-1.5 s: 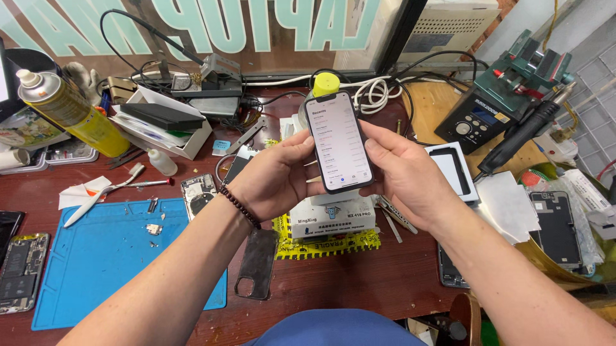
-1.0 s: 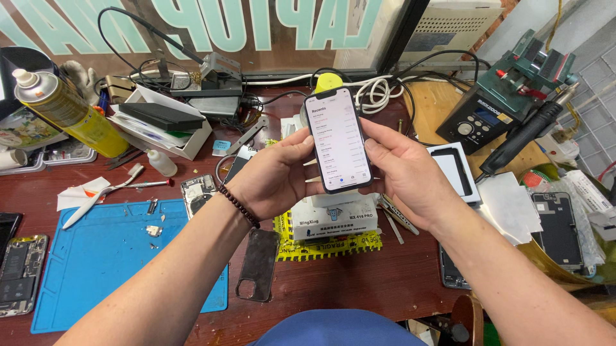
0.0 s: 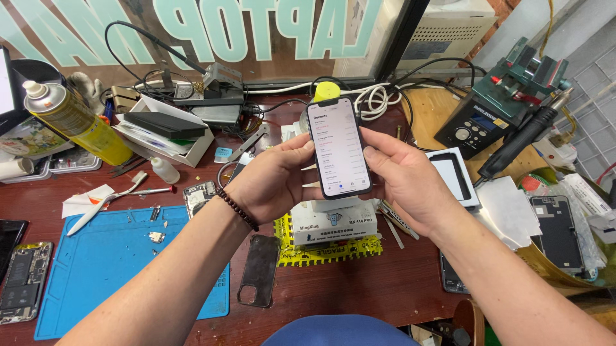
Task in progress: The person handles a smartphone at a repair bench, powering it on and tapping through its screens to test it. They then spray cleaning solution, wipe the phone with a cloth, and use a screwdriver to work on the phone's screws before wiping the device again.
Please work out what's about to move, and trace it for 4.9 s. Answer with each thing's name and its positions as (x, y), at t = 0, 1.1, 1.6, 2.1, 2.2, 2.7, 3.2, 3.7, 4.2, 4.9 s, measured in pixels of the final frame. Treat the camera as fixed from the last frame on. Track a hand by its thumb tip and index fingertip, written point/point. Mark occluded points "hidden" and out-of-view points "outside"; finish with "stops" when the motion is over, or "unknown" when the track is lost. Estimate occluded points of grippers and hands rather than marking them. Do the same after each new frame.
left hand: (312, 144)/(335, 132) (314, 145)/(338, 135) (316, 146)/(336, 134) (318, 144)/(340, 134) (319, 144)/(341, 134) (311, 137)/(336, 136) (309, 138)/(335, 137) (305, 141)/(293, 116) (330, 152)/(338, 137) (337, 149)/(340, 132)
right hand: (368, 150)/(350, 132) (370, 152)/(352, 132) (368, 150)/(363, 124) (371, 151)/(362, 126) (371, 152)/(362, 127) (368, 153)/(360, 128) (367, 154)/(360, 128) (372, 149)/(369, 145) (367, 140)/(363, 127) (364, 154)/(365, 127)

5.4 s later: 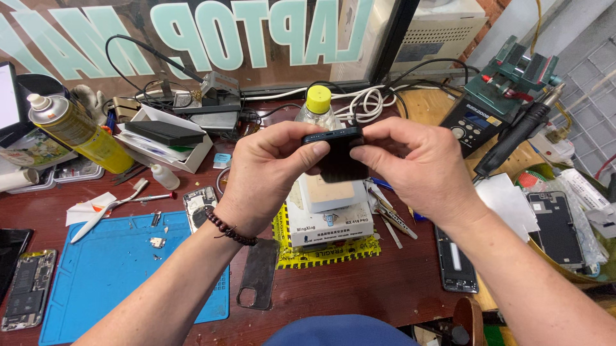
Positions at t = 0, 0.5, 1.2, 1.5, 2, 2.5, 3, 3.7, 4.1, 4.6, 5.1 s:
dark blue smartphone: (337, 154) (301, 167) (281, 180) (279, 169) (273, 163) (181, 192) outside outside outside outside (54, 120)
white toothbrush: (108, 209) (108, 209) (108, 209) (108, 209) (108, 209) (108, 209) (129, 186) outside outside outside outside
left hand: (322, 147)/(328, 132) (277, 144)/(285, 138) (263, 152)/(270, 151) (258, 139)/(265, 139) (247, 129)/(260, 128) (154, 168)/(171, 167) outside outside outside (11, 135)/(18, 112) (70, 117)/(72, 95)
right hand: (359, 155)/(357, 142) (312, 165)/(311, 161) (328, 186)/(320, 180) (303, 175)/(304, 168) (299, 169)/(295, 170) (229, 171)/(230, 178) (167, 182)/(161, 186) (86, 64)/(70, 48) (107, 81)/(92, 63) (86, 66)/(42, 26) (129, 94)/(49, 48)

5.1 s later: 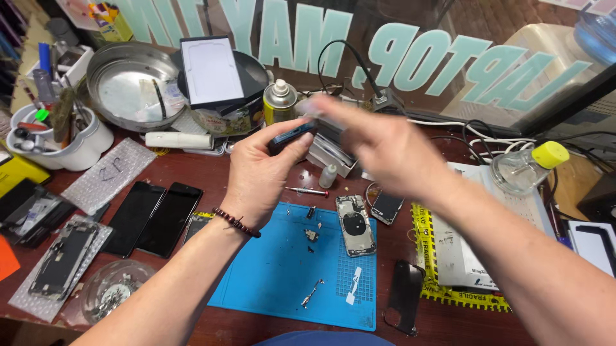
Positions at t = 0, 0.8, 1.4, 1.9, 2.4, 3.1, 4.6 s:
dark blue smartphone: (292, 136) (252, 144) (258, 137) (252, 135) (257, 122) (251, 123) (259, 150)
white toothbrush: (316, 109) (280, 91) (275, 86) (232, 118) (272, 75) (275, 68) (281, 99)
left hand: (308, 139)/(309, 119) (258, 138)/(261, 124) (265, 139)/(268, 121) (269, 133)/(271, 108) (268, 127)/(269, 104) (263, 127)/(262, 101) (270, 150)/(272, 129)
right hand: (365, 134)/(325, 85) (301, 107)/(289, 77) (301, 105)/(281, 68) (297, 136)/(234, 94) (322, 110)/(271, 76) (321, 106)/(288, 63) (305, 113)/(287, 86)

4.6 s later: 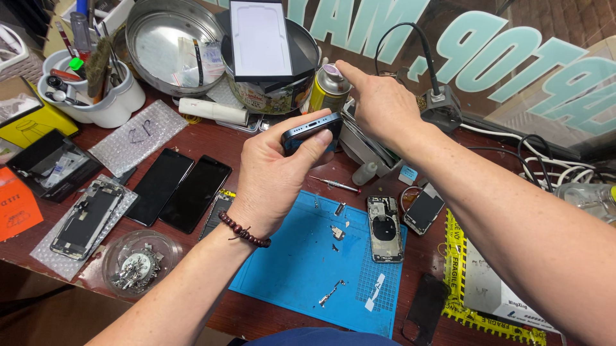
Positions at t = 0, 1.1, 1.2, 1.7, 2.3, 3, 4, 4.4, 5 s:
dark blue smartphone: (313, 134) (286, 99) (265, 98) (240, 140) (413, 192) (470, 219) (446, 204) (392, 195) (249, 180)
white toothbrush: (343, 79) (352, 118) (353, 121) (272, 177) (257, 174) stops
clear bottle with yellow cap: (589, 202) (589, 202) (589, 202) (589, 202) (589, 202) (589, 202) (570, 197) (566, 166) (248, 133)
metal tweezers: hidden hidden hidden hidden hidden (508, 278) (570, 191) (569, 158) (270, 125)
left hand: (326, 136)/(330, 111) (301, 102)/(304, 87) (278, 99)/(281, 86) (249, 134)/(258, 122) (431, 181)/(434, 176) (488, 212)/(485, 204) (458, 212)/(462, 199) (404, 200)/(406, 189) (254, 176)/(259, 165)
right hand: (357, 96)/(342, 63) (367, 104)/(344, 73) (355, 132)/(348, 114) (276, 162)/(285, 145) outside (512, 281)/(513, 278) (522, 190)/(536, 172) (518, 160)/(537, 140) (244, 143)/(254, 121)

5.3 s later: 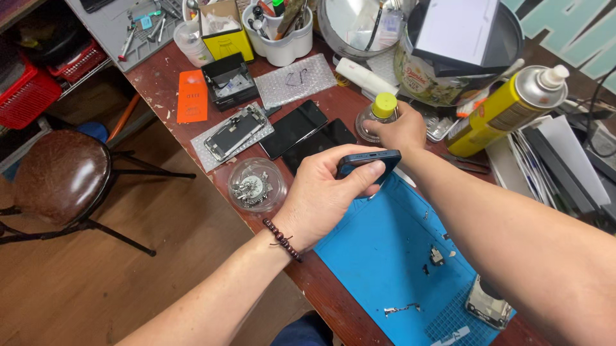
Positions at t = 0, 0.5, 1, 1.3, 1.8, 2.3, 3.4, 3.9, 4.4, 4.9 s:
dark blue smartphone: (369, 164) (478, 184) outside outside outside outside (548, 238) (545, 221) outside outside
clear bottle with yellow cap: (376, 118) (390, 120) stops
metal tweezers: (464, 138) (532, 158) outside outside outside outside outside outside outside outside
left hand: (379, 169)/(386, 155) (492, 194)/(498, 176) outside outside outside outside (572, 237)/(570, 233) (569, 219)/(568, 213) outside outside
right hand: (366, 124)/(386, 105) (540, 160)/(511, 160) outside outside outside outside (612, 180)/(611, 175) outside outside outside

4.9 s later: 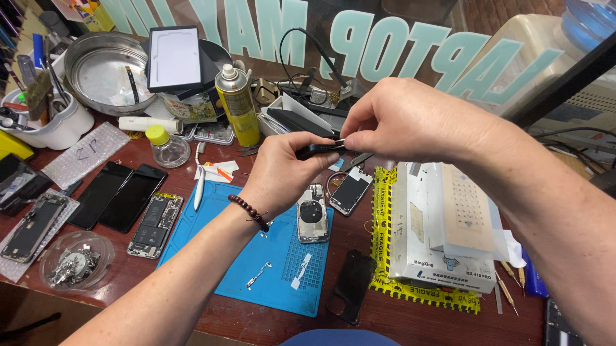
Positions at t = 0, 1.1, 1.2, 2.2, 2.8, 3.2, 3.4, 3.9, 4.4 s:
dark blue smartphone: (320, 150) (316, 146) (315, 148) (311, 149) (309, 149) (305, 152) (277, 144) (216, 179) (200, 182)
metal tweezers: (340, 143) (337, 139) (336, 141) (352, 126) (328, 145) (337, 142) (358, 115) (365, 159) (370, 251)
left hand: (333, 158)/(335, 147) (329, 155)/(333, 149) (329, 156)/(331, 149) (319, 155)/(322, 147) (321, 154)/(324, 144) (310, 153)/(307, 142) (286, 148)/(279, 145) (221, 148)/(223, 152) (202, 151)/(205, 158)
right hand: (346, 144)/(345, 138) (343, 140)/(344, 141) (347, 144)/(349, 138) (349, 120)/(351, 129) (335, 149)/(342, 152) (353, 144)/(362, 138) (365, 121)/(370, 121) (357, 151)/(359, 151) (358, 234)/(372, 234)

